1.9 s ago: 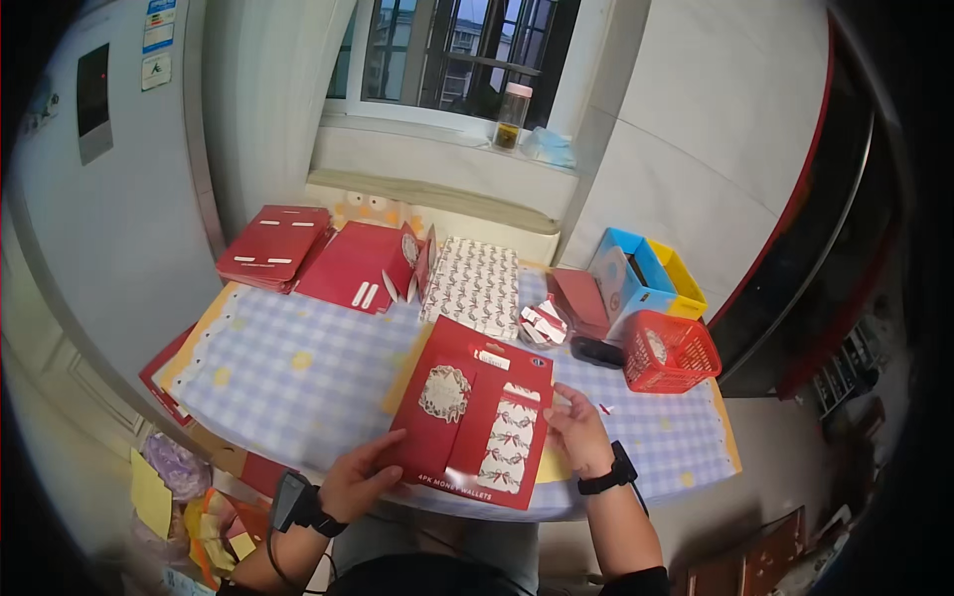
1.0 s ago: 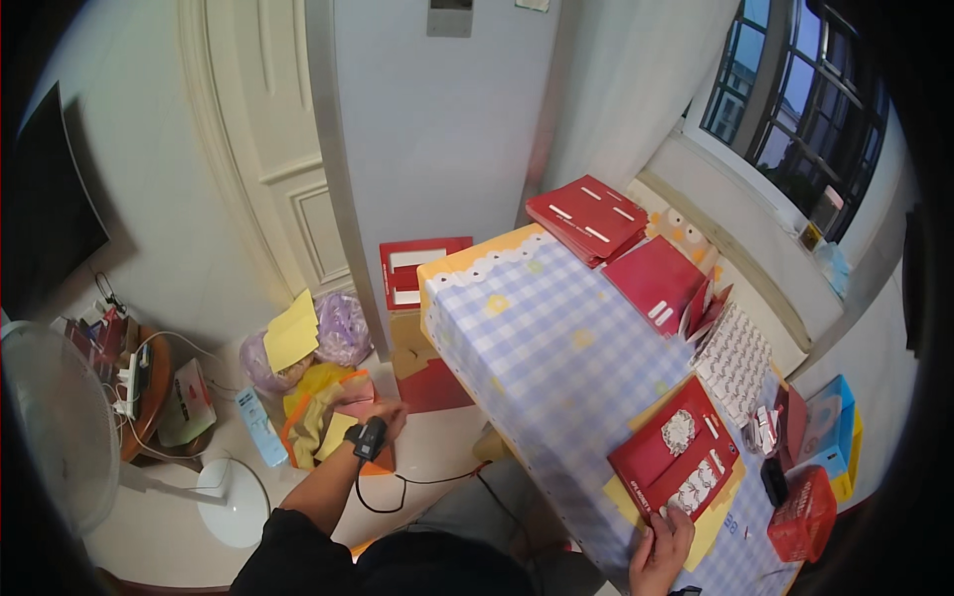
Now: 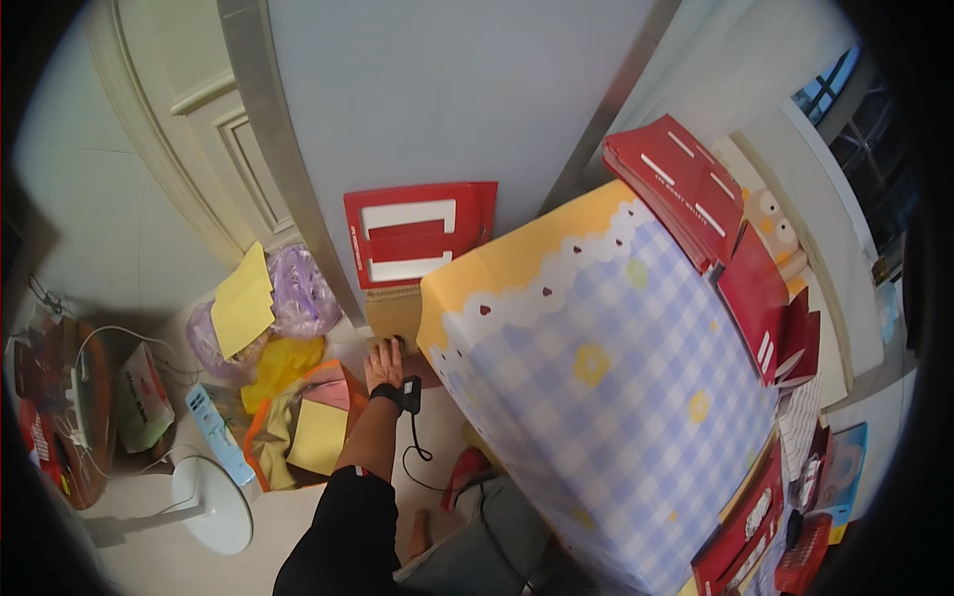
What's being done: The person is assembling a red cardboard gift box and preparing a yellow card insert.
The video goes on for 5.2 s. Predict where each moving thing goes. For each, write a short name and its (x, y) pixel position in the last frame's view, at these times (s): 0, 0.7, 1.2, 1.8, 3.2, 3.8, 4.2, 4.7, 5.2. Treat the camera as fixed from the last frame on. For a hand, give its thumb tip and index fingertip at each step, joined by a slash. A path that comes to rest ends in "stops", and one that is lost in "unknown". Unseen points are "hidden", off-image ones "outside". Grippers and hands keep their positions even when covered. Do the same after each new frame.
red cardboard gift box: (416, 362) (410, 368) (403, 447) hidden hidden hidden hidden hidden hidden
left hand: (399, 369)/(390, 338) (391, 388)/(389, 381) (357, 452)/(357, 444) unknown

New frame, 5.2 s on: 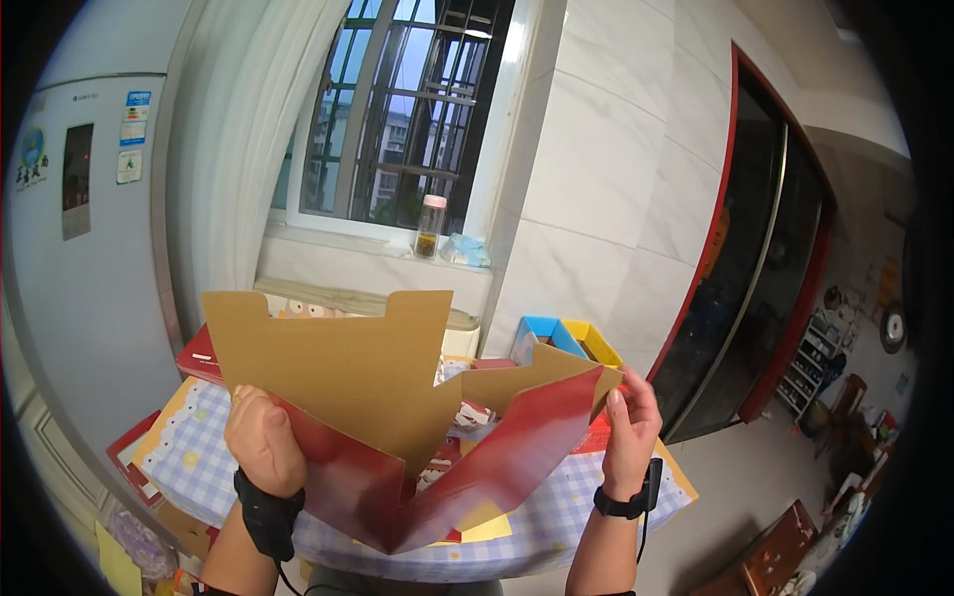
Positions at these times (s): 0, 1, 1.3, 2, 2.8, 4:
red cardboard gift box: (410, 425) (426, 428) stops
left hand: (276, 406)/(278, 427) (381, 435)/(349, 431) (399, 455)/(368, 430) (382, 548)/(384, 499) (361, 501)/(355, 497) (380, 532)/(373, 486)
right hand: (616, 390)/(623, 371) (545, 492)/(502, 454) (543, 490)/(493, 488) (521, 464)/(498, 455) (526, 453)/(514, 456) (526, 379)/(504, 384)

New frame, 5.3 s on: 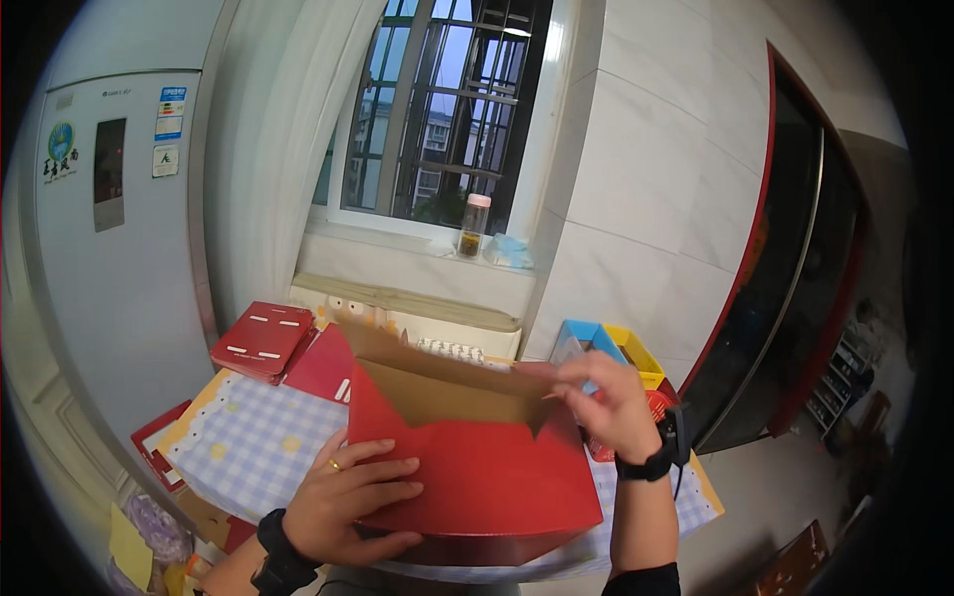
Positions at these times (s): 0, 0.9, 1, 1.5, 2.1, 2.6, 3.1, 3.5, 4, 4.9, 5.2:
left hand: (411, 537)/(413, 493) (395, 534)/(373, 472) (397, 529)/(345, 437) (387, 527)/(372, 435) (367, 506)/(359, 432) (370, 526)/(344, 412) (384, 540)/(365, 423) (385, 543)/(366, 419) (389, 541)/(368, 417) (391, 546)/(369, 423) (392, 541)/(385, 436)
right hand: (562, 396)/(553, 378) (570, 463)/(539, 441) (565, 467)/(531, 443) (592, 426)/(585, 390) (567, 399)/(546, 391) (561, 404)/(537, 399) (561, 411)/(538, 407) (558, 412)/(536, 406) (551, 410)/(531, 395) (542, 413)/(528, 392) (542, 405)/(532, 385)

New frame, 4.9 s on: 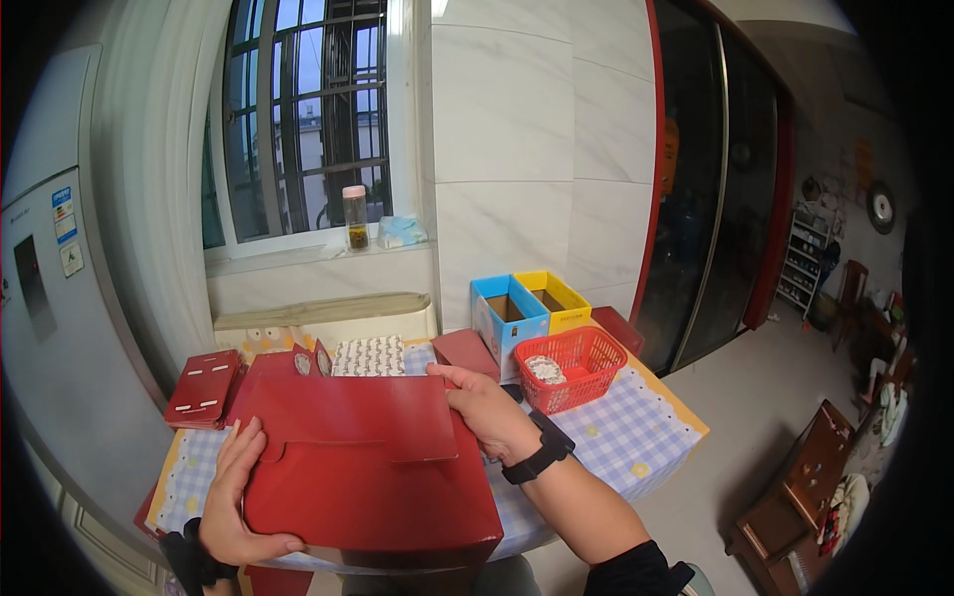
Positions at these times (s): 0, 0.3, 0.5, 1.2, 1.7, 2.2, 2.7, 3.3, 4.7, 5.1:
red cardboard gift box: (367, 468) (364, 464) (368, 463) (369, 459) (359, 456) (357, 453) (357, 448) (357, 452) stops
left hand: (307, 551)/(258, 439) (303, 546)/(272, 448) (305, 548)/(278, 455) (306, 548)/(281, 459) (288, 538)/(266, 451) (285, 527)/(264, 446) (285, 527)/(265, 445) (294, 531)/(267, 452) (303, 532)/(268, 445) (306, 534)/(275, 445)
right hand: (435, 389)/(420, 370) (435, 380)/(427, 361) (445, 378)/(433, 358) (468, 373)/(446, 359) (446, 399)/(441, 428) (434, 383)/(403, 379) (430, 374)/(400, 370) (425, 361)/(419, 370) (424, 350)/(417, 363) (418, 353)/(408, 363)

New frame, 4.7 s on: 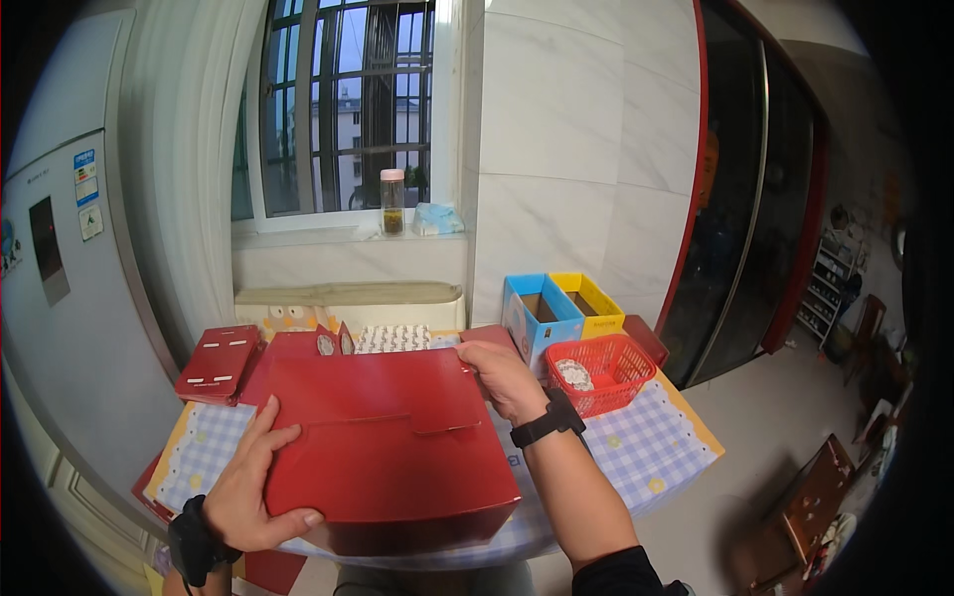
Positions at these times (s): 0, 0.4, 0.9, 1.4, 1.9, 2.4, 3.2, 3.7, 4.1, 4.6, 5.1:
red cardboard gift box: (385, 448) (386, 452) (389, 452) (386, 452) (387, 450) (393, 449) (396, 447) (401, 444) (404, 445) (383, 452) (380, 452)
left hand: (318, 528)/(288, 433) (321, 531)/(296, 434) (333, 522)/(298, 438) (340, 530)/(302, 440) (331, 517)/(284, 419) (344, 533)/(292, 415) (352, 534)/(292, 410) (361, 531)/(320, 430) unknown
right hand: (460, 344)/(451, 357) (453, 348)/(441, 357) (454, 346)/(439, 344) (440, 365)/(432, 346) (447, 366)/(433, 347) (453, 363)/(434, 342) (462, 364)/(443, 342) (475, 359)/(455, 343) (472, 360)/(480, 358) (471, 430)/(473, 394) (478, 432)/(450, 412)

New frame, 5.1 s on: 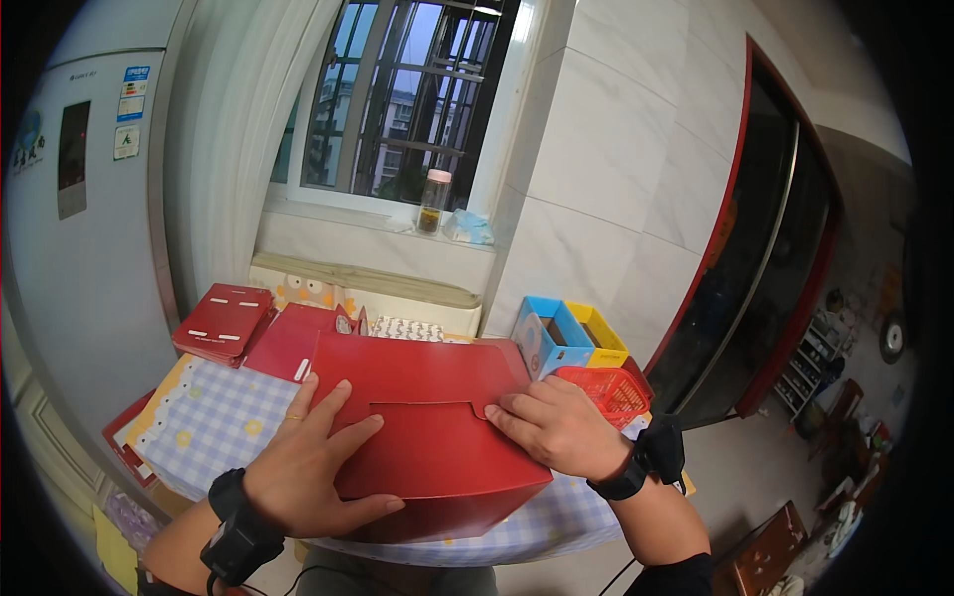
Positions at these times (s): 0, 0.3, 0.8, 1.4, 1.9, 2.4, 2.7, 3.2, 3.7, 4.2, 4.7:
red cardboard gift box: (426, 438) (427, 435) (428, 434) (427, 435) (423, 433) (436, 435) (415, 439) (417, 432) (401, 429) (418, 436) (427, 439)
left hand: (392, 511)/(371, 427) (394, 510)/(386, 440) (392, 514)/(382, 444) (390, 515)/(383, 443) (384, 515)/(337, 394) (393, 515)/(372, 411) (370, 525)/(353, 424) (362, 526)/(354, 425) unknown
right hand: (517, 430)/(496, 409) (516, 428)/(497, 408) (513, 430)/(501, 414) (522, 396)/(505, 378) (478, 357)/(475, 337) (520, 351)/(493, 341) (497, 356)/(471, 351) (495, 343)/(463, 355) (496, 324)/(463, 355) (504, 325)/(464, 355) (520, 358)/(489, 348)

